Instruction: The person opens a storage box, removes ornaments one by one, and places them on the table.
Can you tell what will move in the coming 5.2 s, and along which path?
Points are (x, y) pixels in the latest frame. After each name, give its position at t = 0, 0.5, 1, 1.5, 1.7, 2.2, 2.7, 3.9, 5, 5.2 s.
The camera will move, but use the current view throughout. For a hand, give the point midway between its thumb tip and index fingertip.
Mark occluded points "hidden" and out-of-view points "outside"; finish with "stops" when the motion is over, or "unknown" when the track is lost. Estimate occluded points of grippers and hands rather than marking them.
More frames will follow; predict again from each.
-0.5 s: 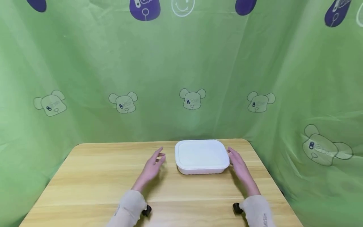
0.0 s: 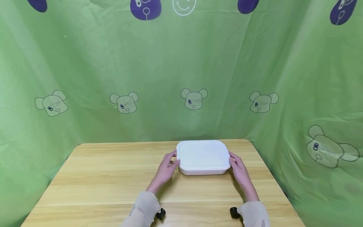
white plastic lid: (203, 154) (203, 155) (203, 154) (204, 153) (204, 152) (205, 153) (206, 159) (210, 181) (210, 194) (211, 195)
left hand: (187, 154) (188, 156) (188, 156) (188, 155) (188, 155) (189, 155) (188, 159) (189, 172) (191, 183) (191, 184)
right hand: (238, 153) (238, 154) (237, 155) (238, 154) (239, 153) (239, 154) (241, 157) (243, 170) (243, 180) (244, 181)

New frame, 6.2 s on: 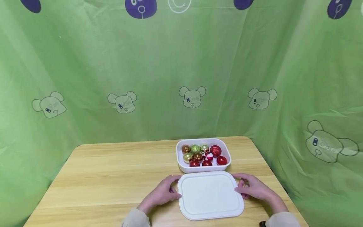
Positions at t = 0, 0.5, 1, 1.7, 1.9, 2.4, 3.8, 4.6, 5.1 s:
left hand: (190, 185) (190, 185) (190, 186) (187, 175) (185, 166) (189, 153) (196, 151) (199, 155) (199, 155)
right hand: (241, 181) (241, 181) (241, 182) (246, 161) (244, 156) (238, 155) stops

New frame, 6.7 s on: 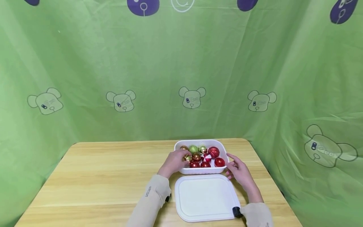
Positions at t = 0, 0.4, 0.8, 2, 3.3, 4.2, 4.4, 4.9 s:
shiny gold ball ornament: (187, 158) (188, 156) (187, 155) (183, 150) (164, 152) (165, 156) (165, 156) (170, 152)
left hand: (199, 157) (199, 155) (199, 153) (193, 149) (175, 151) (175, 154) stops

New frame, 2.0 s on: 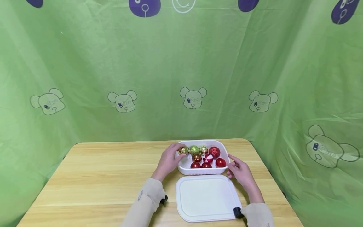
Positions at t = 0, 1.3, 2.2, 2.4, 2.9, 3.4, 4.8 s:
shiny gold ball ornament: (184, 151) (165, 152) (166, 156) (166, 156) (171, 152) stops
left hand: (194, 149) (176, 151) (176, 154) (176, 154) (176, 154) (178, 152) (197, 151)

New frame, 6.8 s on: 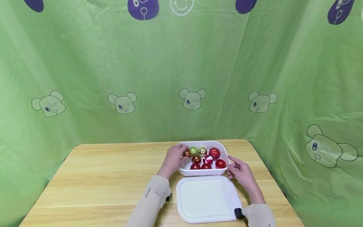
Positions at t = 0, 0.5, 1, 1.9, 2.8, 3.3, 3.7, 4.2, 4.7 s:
shiny bronze ball ornament: (187, 153) (185, 150) (177, 150) (162, 150) (161, 155) (162, 155) (163, 155) (158, 155) (158, 155)
left hand: (197, 153) (196, 149) (187, 148) (172, 148) (171, 152) (172, 153) (172, 154) (174, 149) (192, 151)

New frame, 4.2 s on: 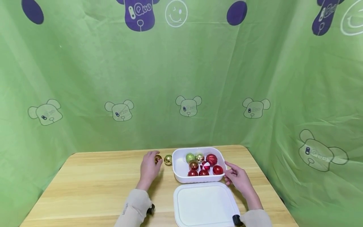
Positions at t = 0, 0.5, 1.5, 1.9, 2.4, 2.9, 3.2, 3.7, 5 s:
shiny red ball ornament: (193, 174) (193, 174) (193, 174) (195, 174) (194, 173) (194, 172) (194, 171) (192, 166) (172, 159)
left hand: (170, 155) (189, 157) (203, 169) (205, 170) (205, 170) (206, 170) (206, 169) (203, 163) (183, 157)

